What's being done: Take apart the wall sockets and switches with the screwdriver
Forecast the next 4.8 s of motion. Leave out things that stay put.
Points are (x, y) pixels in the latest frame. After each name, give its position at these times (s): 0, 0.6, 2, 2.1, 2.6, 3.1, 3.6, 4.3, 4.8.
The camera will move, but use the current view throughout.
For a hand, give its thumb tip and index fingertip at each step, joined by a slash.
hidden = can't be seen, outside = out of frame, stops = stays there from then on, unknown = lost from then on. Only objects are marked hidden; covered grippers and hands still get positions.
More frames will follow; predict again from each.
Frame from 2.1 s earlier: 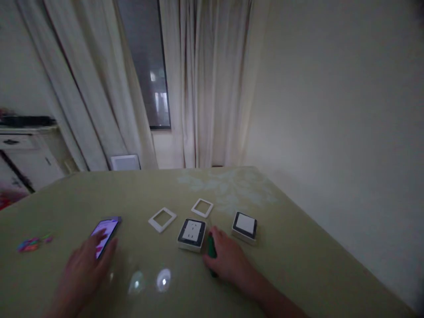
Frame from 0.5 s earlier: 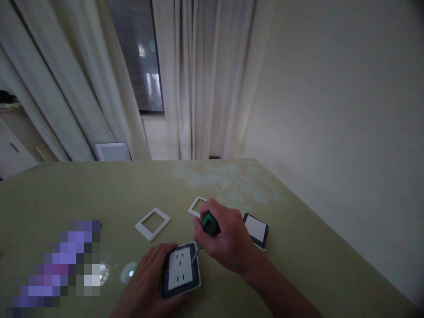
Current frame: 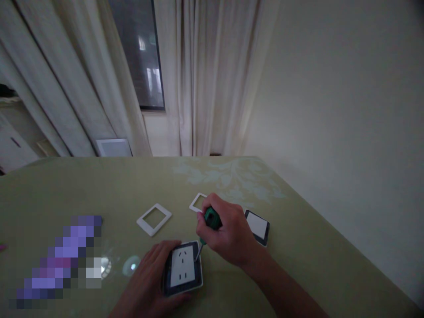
green-handled screwdriver: (206, 231) (207, 235) (200, 246) (204, 244) (204, 245) (205, 247) (208, 245) (207, 242) (210, 249)
black and white socket module: (183, 268) (184, 268) (188, 273) stops
white socket back box: (197, 278) (198, 280) (195, 296) (195, 296) (196, 295) (198, 297) (199, 296) (197, 299) (198, 299)
left hand: (182, 287)/(182, 245) (182, 288)/(181, 245) (186, 296)/(189, 250) stops
right hand: (201, 217)/(204, 219) (204, 215)/(208, 216) (187, 245)/(192, 242) (191, 244)/(190, 239) (190, 252)/(196, 251) (197, 234)/(204, 226) (191, 230)/(210, 227) (195, 249)/(198, 232) (194, 235)/(208, 230)

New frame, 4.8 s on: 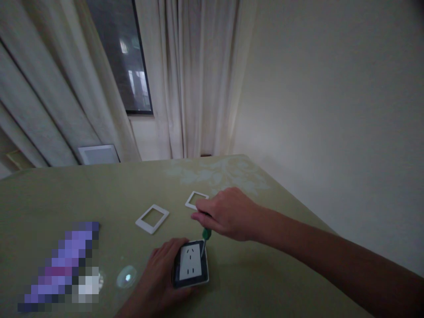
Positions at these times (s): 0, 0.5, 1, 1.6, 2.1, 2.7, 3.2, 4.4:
green-handled screwdriver: (207, 232) (202, 241) (208, 229) (208, 236) (199, 228) (208, 230) (201, 231) (211, 228)
black and white socket module: (191, 263) (190, 264) (191, 263) (191, 264) (190, 264) (194, 271) (191, 272) (188, 267)
white socket back box: (199, 282) (199, 284) (199, 283) (200, 283) (198, 284) (196, 287) (193, 290) (189, 290)
left hand: (188, 282)/(190, 243) (188, 283)/(190, 243) (188, 285)/(191, 244) (189, 284)/(191, 243) (190, 284)/(191, 243) (202, 252)/(209, 247) (206, 250)/(200, 253) (197, 263)/(196, 227)
right hand: (193, 222)/(204, 218) (195, 235)/(194, 229) (197, 216)/(206, 209) (199, 224)/(200, 217) (197, 234)/(186, 218) (194, 233)/(184, 222) (190, 241)/(187, 206) (198, 222)/(198, 202)

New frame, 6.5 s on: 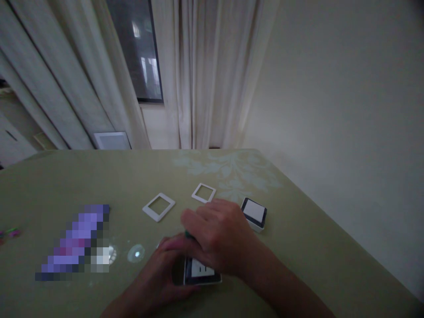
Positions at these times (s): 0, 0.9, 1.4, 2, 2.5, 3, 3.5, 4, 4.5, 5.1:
green-handled screwdriver: (189, 236) (190, 239) (189, 245) (187, 240) (188, 236) (192, 242) (188, 236) (193, 236) (186, 240) (195, 227)
black and white socket module: (201, 269) (196, 275) (196, 278) (198, 258) (196, 280) (201, 276) (200, 275) (202, 275) (198, 281) (200, 268)
left hand: (195, 281)/(195, 258) (194, 281)/(196, 257) (195, 282)/(197, 257) (196, 282)/(199, 259) (185, 258)/(187, 257) (192, 254)/(186, 257) (186, 256)/(185, 246) (193, 255)/(188, 255) (191, 257)/(183, 261) (196, 289)/(196, 240)
right hand: (170, 241)/(180, 235) (176, 241)/(180, 234) (176, 253)/(177, 239) (179, 243)/(176, 232) (178, 247)/(165, 222) (173, 256)/(172, 219) (170, 254)/(171, 214) (168, 252)/(171, 209) (166, 258)/(167, 214) (180, 239)/(176, 207)

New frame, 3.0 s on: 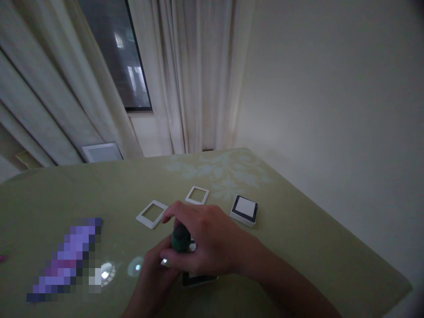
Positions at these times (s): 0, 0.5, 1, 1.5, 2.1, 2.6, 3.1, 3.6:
green-handled screwdriver: (181, 242) (178, 238) (182, 237) (175, 241) (182, 227) (200, 223) (207, 215) (243, 263)
black and white socket module: (196, 276) (196, 275) (197, 275) (192, 281) (196, 268) (197, 266) (195, 261) (184, 244)
left hand: (186, 256)/(181, 260) (181, 258)/(180, 249) (186, 256)/(182, 257) (184, 258)/(177, 264) (193, 290)/(190, 242) (185, 287)/(190, 243) (189, 280)/(186, 236) (180, 262)/(174, 227)
right hand: (164, 258)/(161, 223) (161, 257)/(160, 218) (159, 255)/(159, 213) (157, 261)/(155, 219) (168, 241)/(163, 211) (191, 219)/(191, 189) (202, 201)/(205, 177) (216, 234)/(205, 224)

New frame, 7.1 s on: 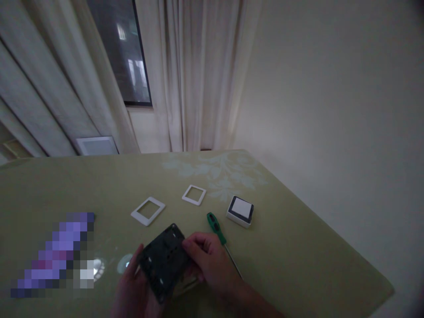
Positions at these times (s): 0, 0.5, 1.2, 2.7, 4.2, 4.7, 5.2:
green-handled screwdriver: (223, 241) (223, 241) (223, 241) (223, 241) (243, 211) (240, 206) (231, 231)
black and white socket module: (166, 261) (193, 245) (188, 262) (169, 228) (150, 221) stops
white socket back box: (187, 283) (187, 283) (187, 283) (171, 243) (146, 235) stops
black and white light switch with box: (240, 211) (240, 211) (240, 211) (239, 205) (210, 258) (206, 264) (200, 275)
left hand: (152, 246)/(166, 232) (149, 230)/(142, 256) (162, 194)/(155, 207) (175, 232)/(175, 211) (197, 280)/(204, 234) (189, 287)/(200, 242) (207, 301)/(204, 247)
right hand: (183, 237)/(183, 254) (202, 243)/(206, 249) (192, 259)/(194, 252) (232, 212)/(239, 193) (231, 176)/(234, 197) (218, 192)/(225, 211) (228, 200)/(233, 219)

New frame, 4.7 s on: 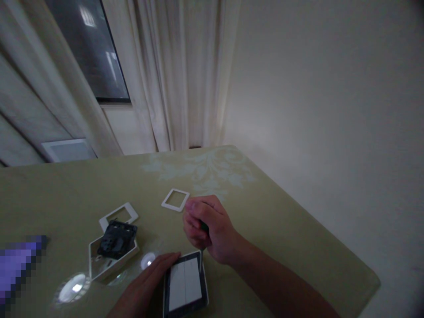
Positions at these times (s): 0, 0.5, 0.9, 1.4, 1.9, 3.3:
green-handled screwdriver: (204, 230) (199, 260) (215, 303) (222, 271) (208, 297) (211, 273)
black and white light switch with box: (185, 284) (178, 297) (178, 304) (175, 303) (174, 299) (168, 285)
left hand: (167, 311)/(178, 257) outside/(184, 262) (189, 317)/(189, 268) (179, 298)/(189, 270) (180, 296)/(189, 269) (185, 285)/(182, 258)
right hand: (186, 204)/(198, 226) (199, 213)/(209, 234) outside (248, 232)/(250, 255) (223, 269)/(233, 306) (212, 294)/(221, 273)

